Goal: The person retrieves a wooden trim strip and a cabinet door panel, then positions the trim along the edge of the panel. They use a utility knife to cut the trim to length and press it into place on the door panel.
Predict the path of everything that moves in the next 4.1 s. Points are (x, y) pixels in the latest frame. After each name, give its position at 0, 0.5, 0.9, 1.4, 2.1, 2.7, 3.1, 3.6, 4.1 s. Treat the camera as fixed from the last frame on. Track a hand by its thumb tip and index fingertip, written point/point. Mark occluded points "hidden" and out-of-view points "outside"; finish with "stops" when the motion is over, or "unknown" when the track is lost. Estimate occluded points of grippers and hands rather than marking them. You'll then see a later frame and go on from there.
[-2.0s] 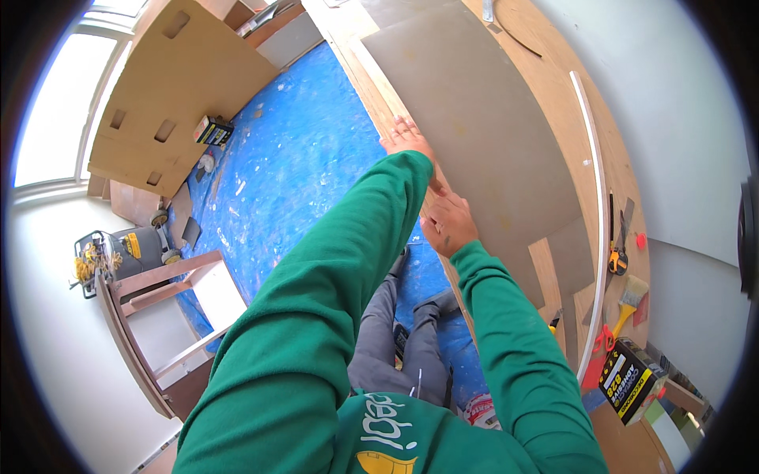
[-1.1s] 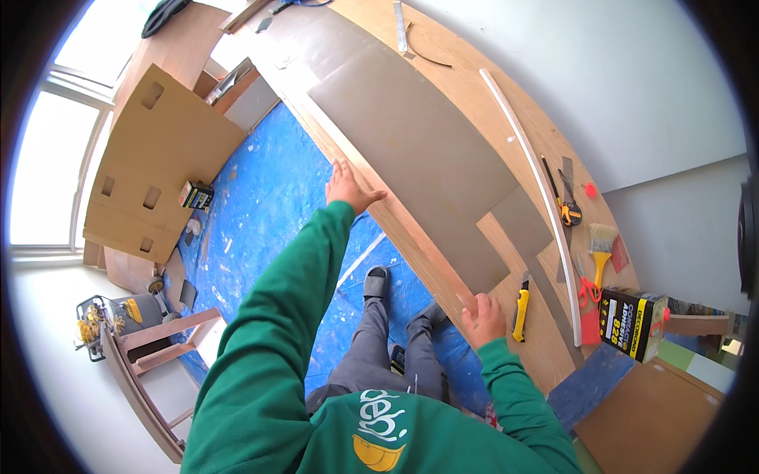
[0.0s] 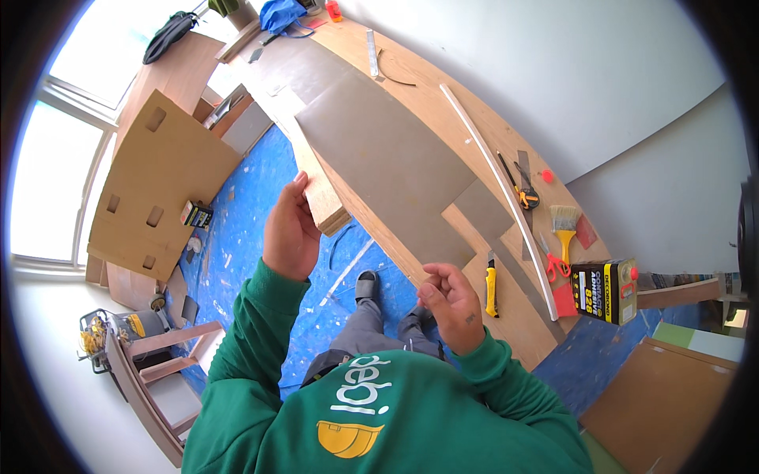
long wooden strip: (311, 168) (302, 153) (290, 144) (282, 136) (324, 167) (355, 193) (373, 219) (386, 233) (393, 231)
left hand: (296, 176)/(314, 175) (288, 159)/(307, 161) (268, 149)/(291, 154) (256, 127)/(277, 142) (323, 180)/(337, 188) (409, 254)/(413, 263) (389, 268)/(386, 264) (376, 233)/(392, 225) (381, 229)/(395, 222)
right hand: (422, 289)/(424, 269) (453, 294)/(451, 279) (454, 295)/(452, 280) (457, 299)/(455, 284) (458, 303)/(454, 294) (441, 285)/(439, 291) (432, 295)/(431, 299) (432, 297)/(433, 301) (438, 297)/(443, 294)

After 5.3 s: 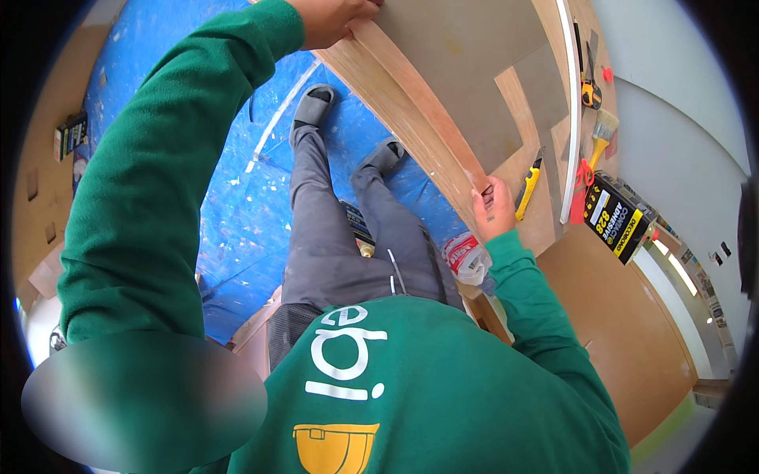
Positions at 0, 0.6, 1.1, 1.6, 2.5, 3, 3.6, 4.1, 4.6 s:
long wooden strip: (385, 50) (386, 47) (385, 47) (383, 42) outside outside outside outside outside
left hand: (347, 30)/(367, 17) (353, 22)/(367, 15) (353, 23)/(371, 14) (342, 32)/(375, 11) outside outside outside outside outside

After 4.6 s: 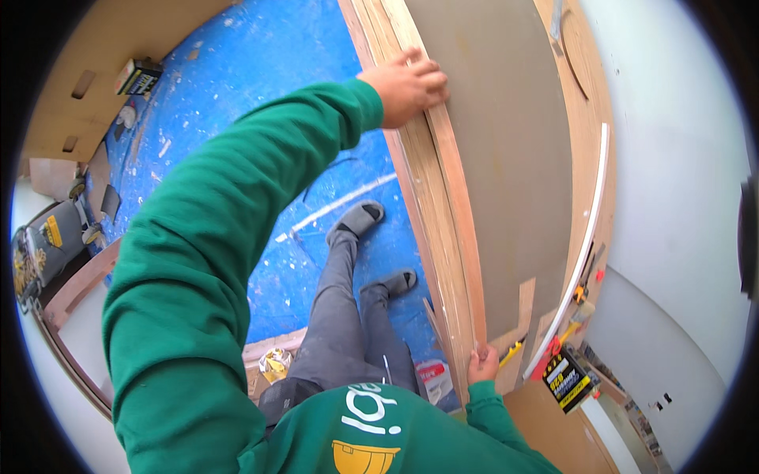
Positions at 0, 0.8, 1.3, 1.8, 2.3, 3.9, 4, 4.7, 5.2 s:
long wooden strip: (447, 145) (448, 142) (446, 144) (467, 215) (479, 244) (438, 271) (437, 271) (473, 270) (476, 275)
left hand: (412, 101)/(447, 92) (414, 104)/(452, 90) (426, 102)/(438, 97) (403, 87)/(428, 82) (420, 94)/(449, 93) (397, 121)/(401, 66) (392, 124)/(400, 67) (441, 190)/(433, 162) (447, 240)/(438, 166)

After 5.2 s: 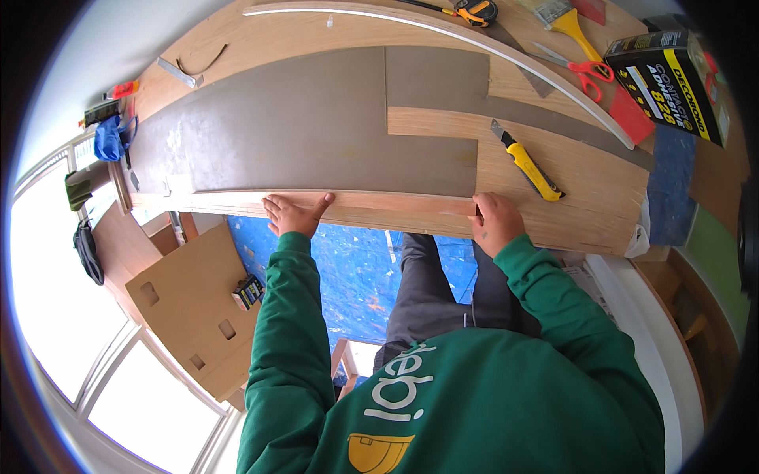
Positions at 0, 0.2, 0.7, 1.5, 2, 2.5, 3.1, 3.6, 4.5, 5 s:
yellow utility knife: (529, 165) (529, 165) (529, 165) (529, 165) (529, 165) (529, 165) (529, 165) (523, 161) (429, 185) (429, 184)
left hand: (331, 196)/(270, 195) (334, 196)/(288, 197) (368, 200)/(295, 200) (382, 188)/(303, 191) (379, 184)/(303, 188) (377, 188)/(300, 191) (382, 194)/(305, 196) (378, 194)/(302, 193) (380, 199)/(303, 195) (392, 203)/(312, 196)
right hand: (476, 216)/(477, 203) (475, 216)/(479, 206) (474, 217)/(476, 204) (484, 206)/(476, 183) (492, 199)/(487, 178) (509, 195)/(511, 186) (546, 194)/(550, 191) (531, 185)/(540, 154) (429, 197)/(426, 192) (429, 195)/(425, 192)

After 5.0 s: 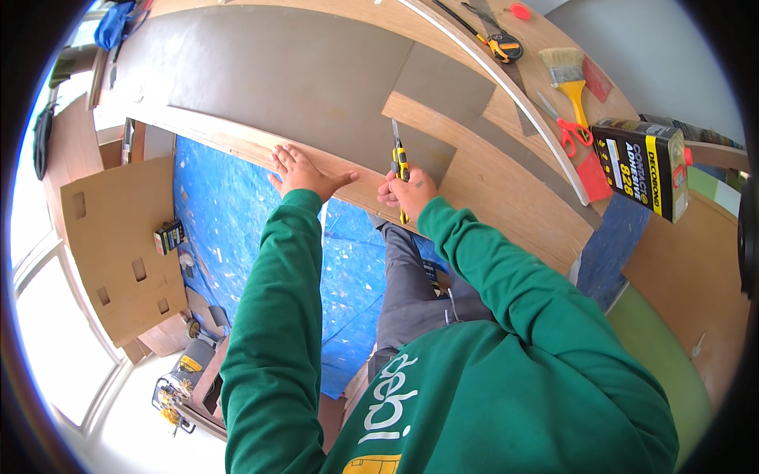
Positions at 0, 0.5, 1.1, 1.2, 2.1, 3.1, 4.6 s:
yellow utility knife: (401, 169) (455, 173) (390, 170) (383, 169) (380, 173) (436, 199) (391, 167)
right hand: (393, 181)/(389, 178) (446, 182)/(445, 183) (391, 170)/(405, 179) (385, 170)/(400, 177) (383, 176)/(398, 181) (438, 204)/(452, 207) (394, 169)/(409, 174)

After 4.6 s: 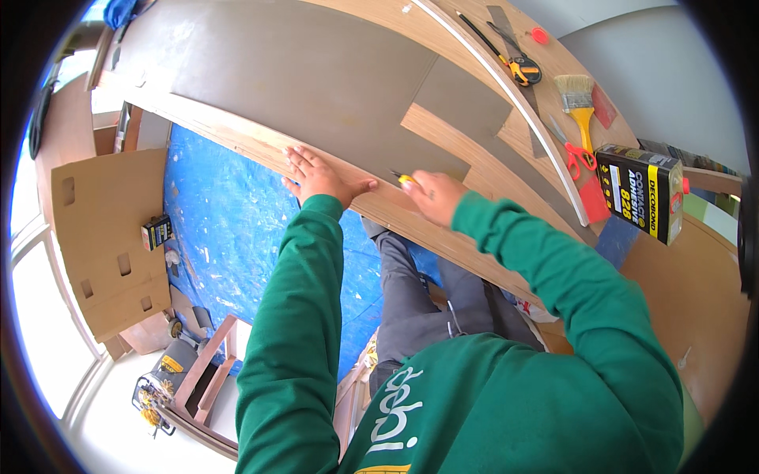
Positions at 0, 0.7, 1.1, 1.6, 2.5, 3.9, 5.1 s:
yellow utility knife: (408, 181) (346, 162) (370, 173) (399, 188) (458, 221) (363, 173) (445, 215)
left hand: (373, 186)/(294, 148) (358, 173)/(293, 152) (371, 182)/(292, 150) (371, 185)/(292, 150) unknown
right hand: (407, 183)/(419, 188) (345, 162)/(360, 172) (370, 175)/(385, 186) (400, 190)/(416, 197) (459, 225)/(472, 229) (365, 173)/(374, 181) (443, 218)/(453, 220)

